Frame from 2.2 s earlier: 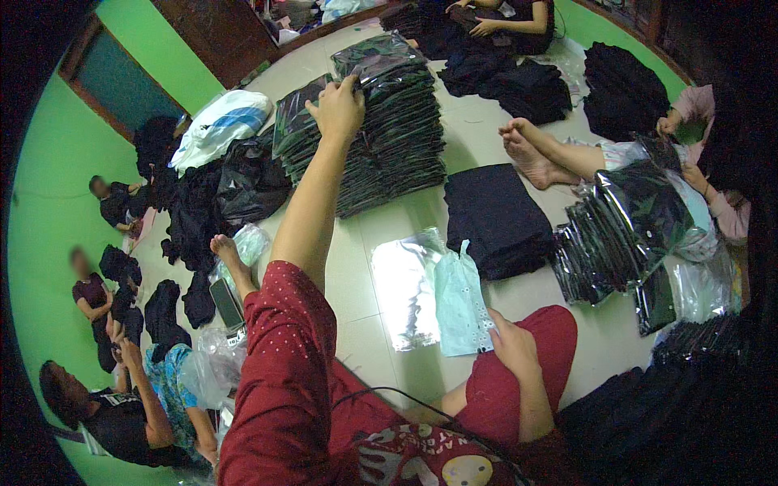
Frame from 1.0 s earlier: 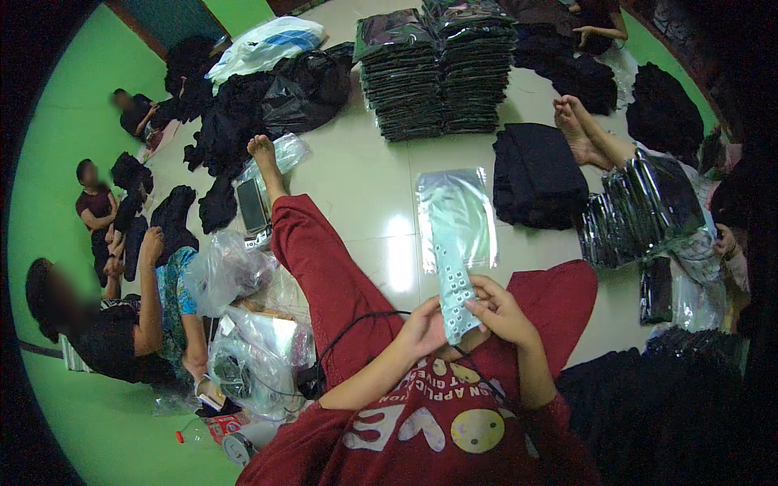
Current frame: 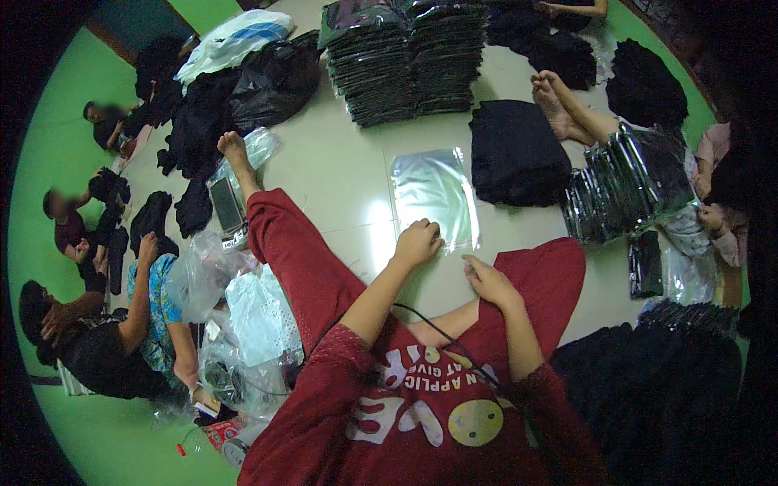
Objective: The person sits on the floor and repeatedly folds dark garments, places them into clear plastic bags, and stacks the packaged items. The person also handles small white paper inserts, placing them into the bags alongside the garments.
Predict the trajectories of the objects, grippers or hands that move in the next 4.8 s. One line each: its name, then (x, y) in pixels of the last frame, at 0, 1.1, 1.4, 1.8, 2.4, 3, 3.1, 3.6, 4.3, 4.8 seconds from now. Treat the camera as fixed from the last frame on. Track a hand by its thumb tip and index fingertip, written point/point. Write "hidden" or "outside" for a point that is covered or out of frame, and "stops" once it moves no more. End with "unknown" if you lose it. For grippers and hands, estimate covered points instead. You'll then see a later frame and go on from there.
clear plastic bag: (434, 199) (425, 220) (426, 218) (428, 218) (423, 219) (425, 221) (428, 220) (430, 222) (425, 222) (431, 234)
left hand: (438, 242)/(434, 235) (426, 266)/(425, 256) (421, 260)/(420, 253) (421, 260)/(421, 252) (416, 267)/(421, 253) (419, 269)/(419, 261) (419, 269)/(418, 263) (423, 273)/(418, 266) (417, 275)/(416, 266) (400, 226)/(401, 225)
right hand: (470, 277)/(465, 256) (456, 244)/(447, 225) (463, 255)/(456, 237) (462, 253)/(457, 237) (457, 252)/(454, 236) (471, 246)/(468, 227) (472, 245)/(467, 225) (466, 242)/(460, 220) (459, 246)/(450, 227) (493, 214)/(488, 188)

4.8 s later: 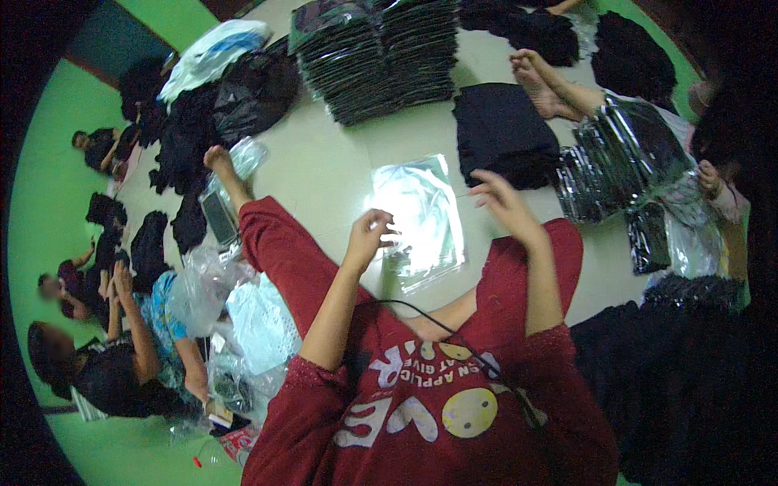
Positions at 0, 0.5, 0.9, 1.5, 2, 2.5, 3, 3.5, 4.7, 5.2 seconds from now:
clear plastic bag: (422, 227) (421, 233) (419, 234) (448, 242) (437, 239) (434, 236) (424, 231) (431, 248) (437, 241) (432, 260)
folded dark garment: (504, 129) (504, 129) (504, 129) (504, 129) (504, 129) (501, 131) (455, 129) (374, 203) (386, 268) (372, 277)
left hand: (390, 222)/(391, 221) (391, 243)/(389, 242) (418, 232)/(423, 228) (429, 276)/(441, 288) (471, 138)/(469, 146) (485, 122)/(480, 129) (449, 118)/(436, 105) (351, 202)/(352, 176) (335, 284)/(360, 268) (331, 293)/(351, 276)
right hand: (483, 201)/(475, 175) (449, 219)/(439, 191) (419, 256)/(411, 226) (449, 253)/(427, 232) (418, 272)/(404, 259) (400, 277)/(398, 272) (408, 273)/(397, 261) (428, 275)/(411, 264) (433, 250)/(418, 235) (436, 246)/(418, 230)

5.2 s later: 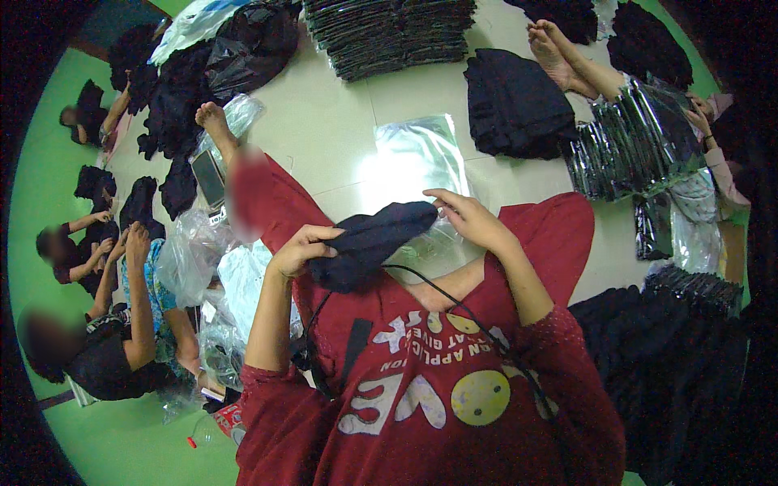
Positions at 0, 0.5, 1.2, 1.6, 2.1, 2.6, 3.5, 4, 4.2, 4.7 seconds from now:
clear plastic bag: (440, 225) (430, 209) (421, 198) (427, 171) (438, 166) (439, 161) (438, 168) (418, 160) (419, 179) (420, 176)
folded dark garment: (374, 241) (417, 243) (402, 231) (404, 216) (409, 199) (427, 204) (418, 180) (396, 152) (405, 173) (414, 169)
left hand: (331, 257)/(353, 239) (361, 272)/(392, 254) (362, 246)/(383, 232) (373, 229)/(388, 217) (387, 213)/(403, 197) (410, 219)/(420, 200) (402, 199)/(407, 180) (403, 187)/(399, 164) (407, 207)/(402, 184) (412, 206)/(407, 179)
right hand: (444, 210)/(427, 192) (439, 202)/(420, 181) (407, 191)/(398, 168) (463, 150)/(465, 123) (472, 182)/(480, 161) (456, 192)/(464, 193) (457, 198)/(455, 199) (452, 200)/(448, 201) (430, 217)/(428, 217) (441, 208)/(442, 207)

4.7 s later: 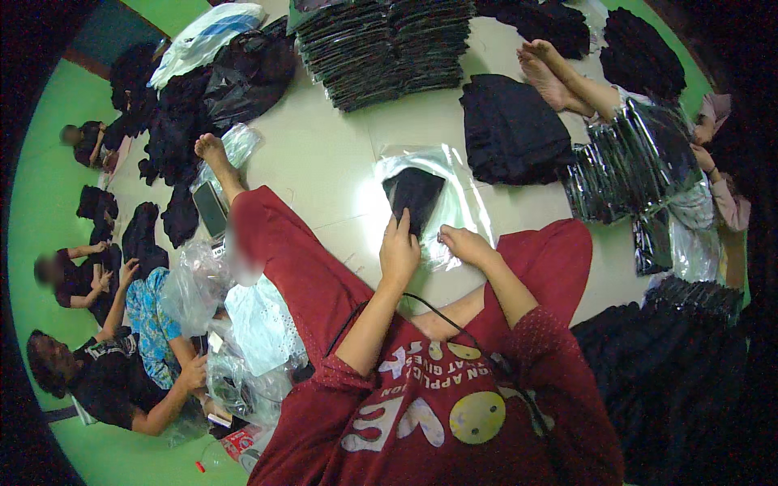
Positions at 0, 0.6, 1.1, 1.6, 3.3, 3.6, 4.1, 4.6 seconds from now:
clear plastic bag: (419, 207) (420, 205) (407, 202) (407, 199) (410, 204) (401, 227) (405, 202) (410, 202)
folded dark garment: (413, 200) (420, 202) (406, 206) (407, 205) (408, 206) (399, 211) (404, 189) (408, 189)
left hand: (412, 238)/(406, 211) (405, 227)/(397, 208) (437, 241)/(427, 214) (435, 246)/(427, 229) (373, 240)/(374, 244) (329, 223)/(333, 229) (332, 190)/(337, 195) (415, 178)/(396, 154)
right hand: (440, 238)/(442, 236) (443, 239)/(443, 235) (443, 243)/(443, 238) (446, 242)/(446, 239) (448, 238)/(447, 233) (460, 214)/(451, 219) (469, 180)/(458, 187) (449, 239)/(450, 238)

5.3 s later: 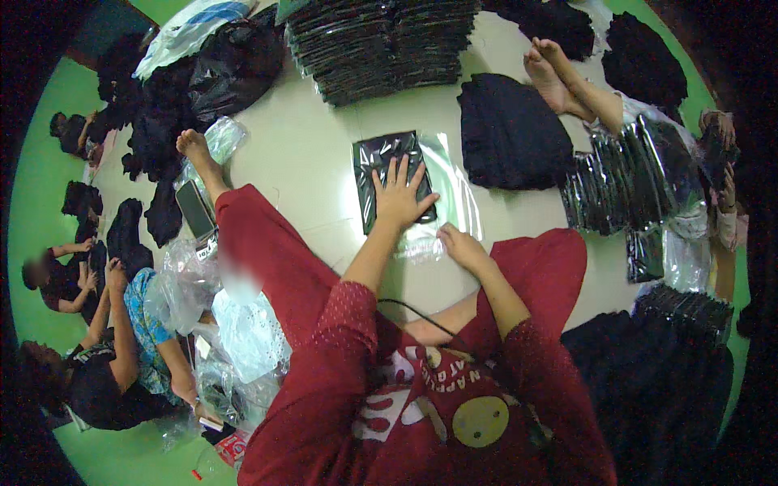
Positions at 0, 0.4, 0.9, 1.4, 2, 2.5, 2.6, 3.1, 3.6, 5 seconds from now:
clear plastic bag: (396, 192) (395, 191) (392, 189) (391, 190) (392, 190) (396, 191) (396, 190) (397, 191) (398, 190) (398, 286)
folded dark garment: (395, 180) (395, 181) (391, 180) (391, 180) (392, 180) (396, 183) (396, 183) (397, 183) (398, 182) (398, 286)
left hand: (437, 198)/(421, 165) (433, 236)/(435, 227) (438, 235)/(435, 229) (427, 240)/(432, 224) (437, 235)/(432, 231) (201, 280)/(195, 274) (236, 257)/(230, 250) (361, 237)/(366, 230) (361, 237)/(365, 232) (301, 298)/(296, 286)
right hand: (444, 236)/(441, 236) (467, 235)/(458, 228) (420, 198)/(417, 176) (420, 207)/(418, 182) (421, 210)/(420, 185) (425, 213)/(422, 188) (432, 207)/(429, 180) (490, 199)/(486, 171) (496, 206)/(490, 180) (472, 252)/(459, 228)

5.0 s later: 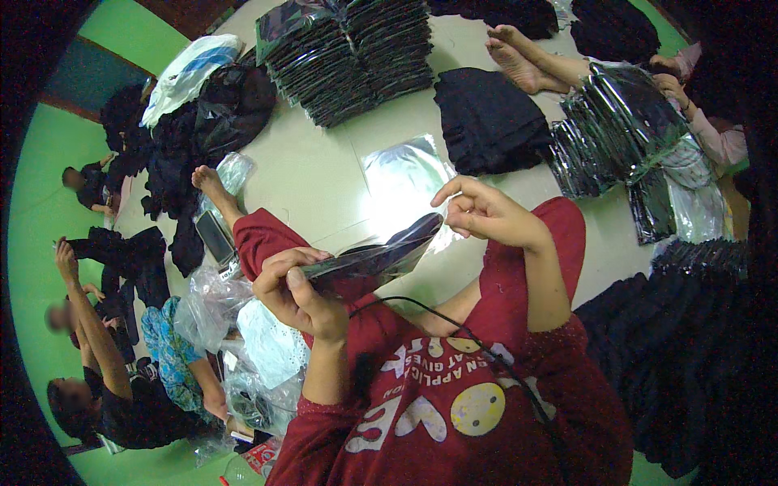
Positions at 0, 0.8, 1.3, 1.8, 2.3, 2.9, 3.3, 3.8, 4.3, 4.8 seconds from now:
clear plastic bag: (377, 259) (402, 185) (400, 187) (396, 181) (392, 184) (389, 211) (396, 245) stops
folded dark garment: (377, 259) (400, 180) (399, 182) (396, 180) (392, 184) (389, 212) (396, 245) stops
left hand: (292, 272)/(288, 264) (359, 211)/(361, 214) (374, 227)/(369, 225) (387, 227)/(384, 209) (436, 221)/(435, 195) (360, 178)/(364, 165) (429, 234)/(404, 207) (427, 232)/(401, 205) (273, 290)/(271, 285) (285, 328)/(275, 328)
right hand: (447, 224)/(432, 205) (445, 194)/(444, 194) (447, 209)/(447, 210) (446, 208)/(444, 210) (469, 211)/(459, 200) (475, 205)/(465, 194) (471, 207)/(462, 195) (477, 207)/(467, 190) (469, 217)/(458, 201) (470, 222)/(461, 211)

